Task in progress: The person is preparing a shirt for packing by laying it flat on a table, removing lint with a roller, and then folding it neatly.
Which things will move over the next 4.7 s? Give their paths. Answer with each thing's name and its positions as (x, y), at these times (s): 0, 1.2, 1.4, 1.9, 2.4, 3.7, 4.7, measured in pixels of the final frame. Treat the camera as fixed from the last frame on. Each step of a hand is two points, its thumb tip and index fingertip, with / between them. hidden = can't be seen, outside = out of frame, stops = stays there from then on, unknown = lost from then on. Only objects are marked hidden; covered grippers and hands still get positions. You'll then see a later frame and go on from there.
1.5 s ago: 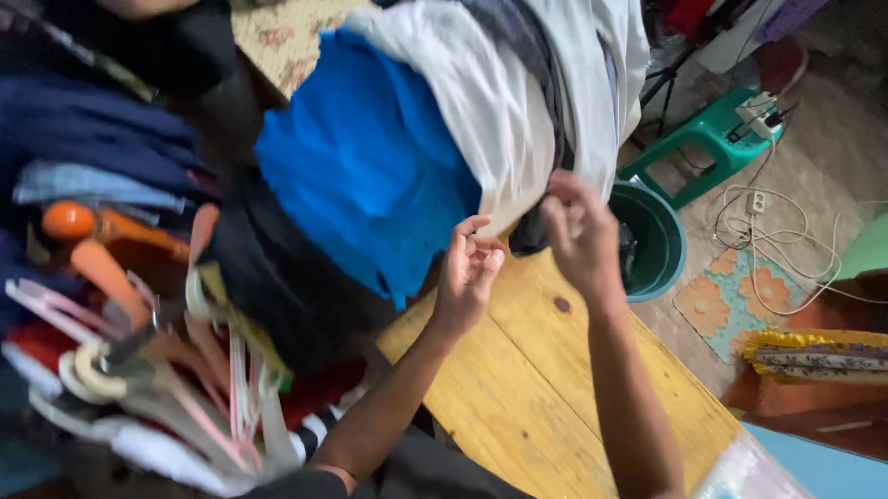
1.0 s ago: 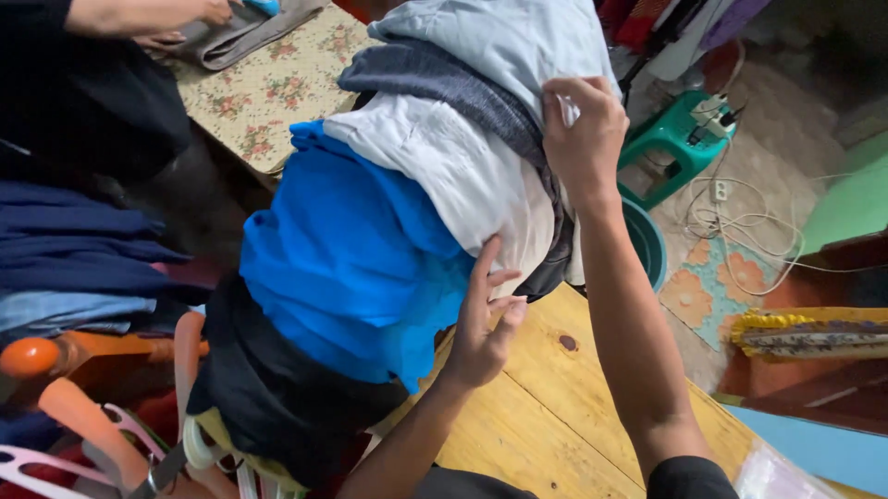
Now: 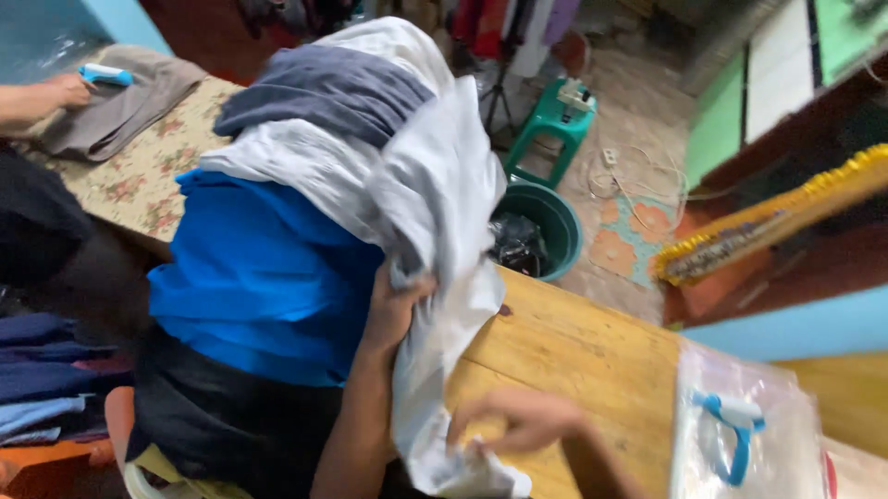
light grey-blue long-sleeved shirt: (437, 243) outside outside outside (551, 400) (525, 395) (547, 402)
left hand: (432, 284)/(407, 247) outside outside (464, 459)/(479, 463) (472, 298)/(477, 286) (408, 333)/(407, 336) (395, 367)/(403, 365)
right hand: (468, 446)/(449, 452) outside outside outside (649, 342)/(662, 328) (608, 400)/(637, 383) (619, 400)/(644, 380)

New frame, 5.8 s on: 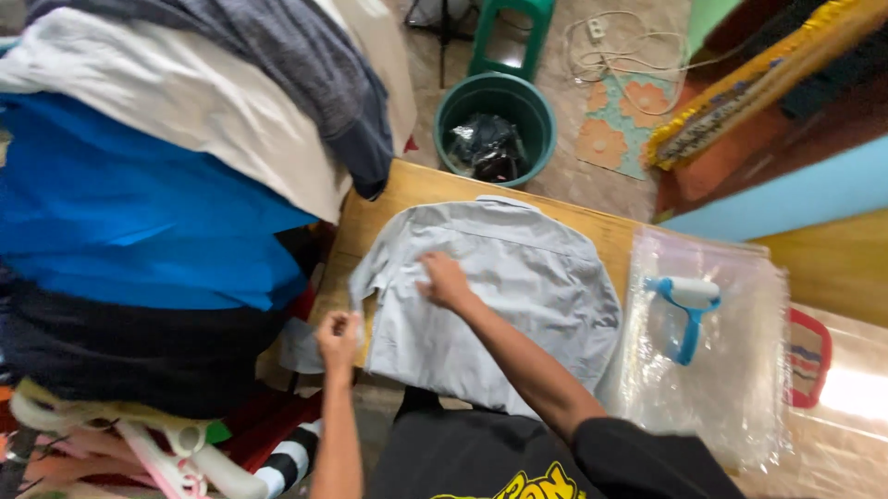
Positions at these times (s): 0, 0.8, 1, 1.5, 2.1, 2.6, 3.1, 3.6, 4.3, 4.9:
blue-handled lint roller: (690, 309) (690, 309) (690, 309) (690, 309) (690, 309) (690, 309) (690, 309) (628, 284) (564, 240) (442, 200)
left hand: (356, 315)/(351, 318) (339, 302)/(342, 297) (326, 291)/(332, 287) (312, 282)/(312, 283) (406, 271)/(387, 246) (421, 251)/(407, 213) (505, 334)/(504, 300) (551, 316)/(536, 295) (569, 245)/(559, 249) (447, 198)/(446, 206)
right hand: (417, 283)/(417, 259) (373, 315)/(356, 279) (367, 297)/(380, 298) (342, 339)/(346, 342) (532, 324)/(539, 311) (523, 328)/(567, 296) (665, 335)/(711, 325) (607, 319)/(612, 314) (538, 353)/(569, 317) (538, 353)/(572, 317)

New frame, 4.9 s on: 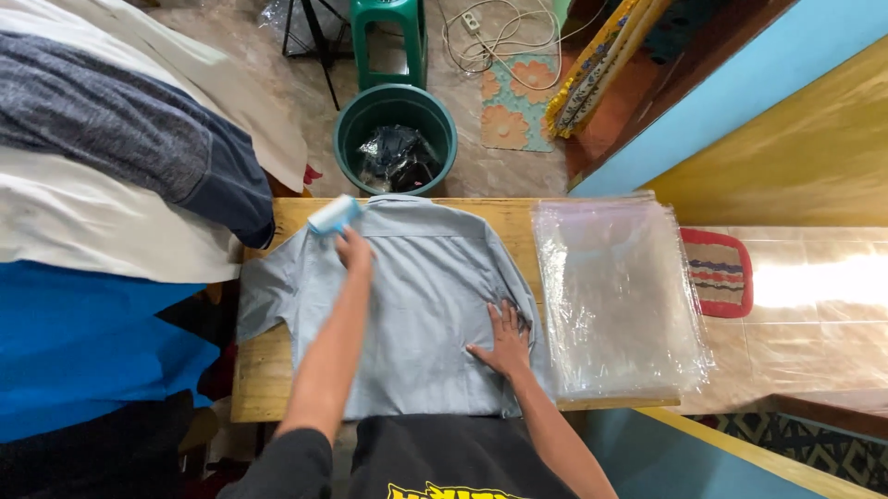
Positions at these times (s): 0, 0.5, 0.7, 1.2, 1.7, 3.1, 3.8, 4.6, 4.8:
blue-handled lint roller: (339, 225) (409, 249) (401, 210) (378, 288) (378, 327) (316, 287) (326, 240) (360, 286) (428, 325)
left hand: (341, 221)/(345, 229) (419, 262)/(420, 263) (406, 216)/(416, 224) (367, 301)/(360, 300) (365, 334)/(357, 335) (320, 304)/(314, 314) (339, 256)/(333, 265) (353, 300)/(337, 299) (420, 330)/(408, 332)
right hand: (465, 348)/(489, 304) (465, 345)/(490, 302) (463, 345)/(489, 302) (466, 343)/(490, 299) (454, 319)/(475, 266) (455, 317)/(479, 263) (448, 280)/(471, 238) (475, 322)/(497, 292) (468, 345)/(499, 306)

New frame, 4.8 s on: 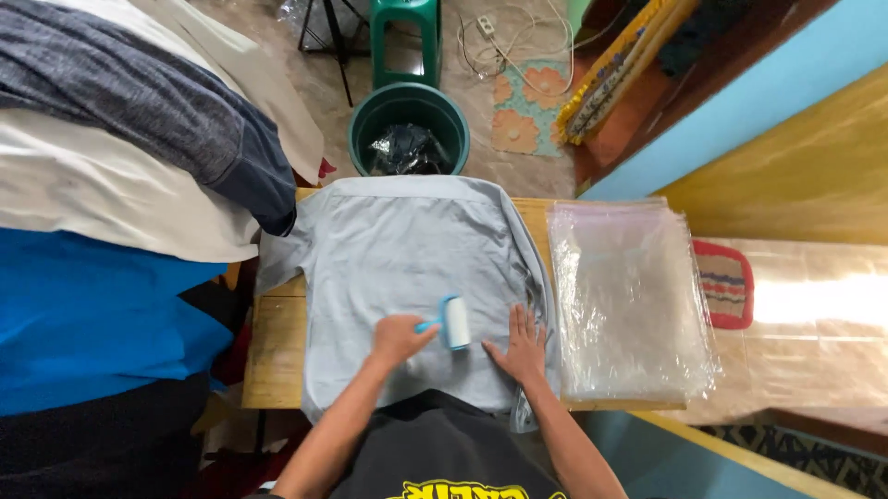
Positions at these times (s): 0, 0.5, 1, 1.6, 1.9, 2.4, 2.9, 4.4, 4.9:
blue-handled lint roller: (444, 323) (415, 312) (317, 306) (361, 235) (378, 254) (294, 334) (385, 372) (471, 216) (308, 330)
left hand: (436, 327)/(423, 329) (402, 325)/(388, 317) (314, 324)/(304, 343) (364, 255)/(354, 260) (378, 278)/(369, 289) (286, 347)/(272, 370) (372, 384)/(356, 380) (475, 225)/(467, 230) (298, 351)/(295, 356)
right hand: (482, 344)/(513, 307) (479, 359)/(513, 308) (464, 352)/(499, 307) (454, 303)/(489, 261) (464, 312)/(495, 280) (473, 366)/(499, 337) (486, 394)/(523, 347) stops

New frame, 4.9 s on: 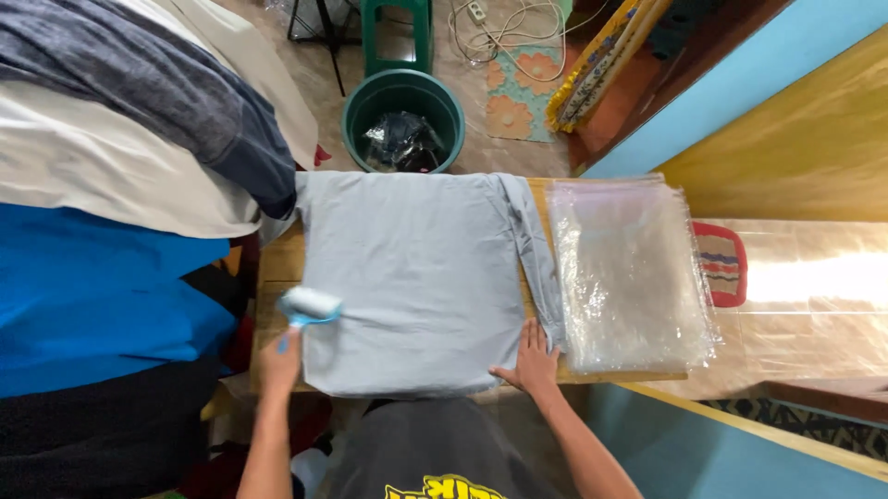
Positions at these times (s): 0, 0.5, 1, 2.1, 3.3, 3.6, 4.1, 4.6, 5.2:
light grey-blue long-sleeved shirt: (412, 261) (412, 261) (415, 267) (418, 300) (387, 278) (400, 278) (399, 282) (406, 275) (394, 280)
blue-handled lint roller: (307, 312) (360, 262) (362, 264) (350, 343) (330, 298) stops
left hand: (297, 333)/(294, 338) (361, 284)/(354, 288) (365, 301)/(358, 298) (357, 379)/(357, 375) (364, 321)/(355, 302) (434, 295)/(411, 277) (442, 251)/(449, 252) (491, 249)/(458, 240) (422, 285)/(420, 274)
right hand: (488, 371)/(526, 323) (524, 321)/(544, 298) (519, 303)/(531, 308) (645, 296)/(644, 302) (476, 308)/(490, 296) (494, 275)/(494, 285) (522, 251)/(507, 257) (514, 237)/(508, 243) (511, 237)/(500, 232)

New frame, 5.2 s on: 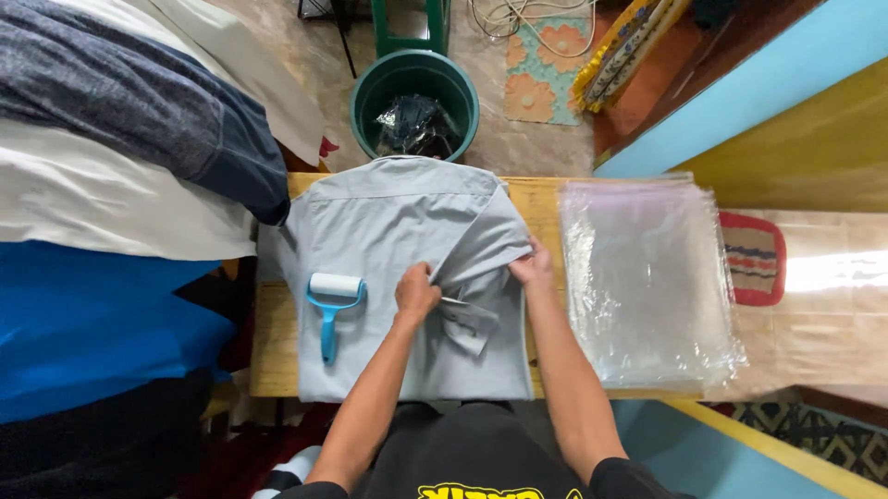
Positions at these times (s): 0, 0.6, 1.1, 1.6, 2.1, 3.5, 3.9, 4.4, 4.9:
blue-handled lint roller: (333, 302) (333, 302) (333, 302) (326, 295) (271, 264) (491, 201) (485, 215) (331, 347) (374, 314)
left hand: (432, 287)/(431, 276) (413, 298)/(424, 285) (396, 327)/(381, 314) (322, 319)/(309, 299) (274, 297)/(254, 274) (500, 213)/(480, 210) (481, 227)/(470, 223) (319, 360)/(311, 365) (364, 337)/(358, 325)
right hand: (530, 233)/(517, 227) (422, 311)/(433, 309) (392, 319)/(401, 322) (364, 342)/(368, 344) (339, 347)/(347, 354) (488, 307)/(497, 275) (488, 296)/(497, 269) (449, 255)/(475, 212) (446, 271)/(467, 240)

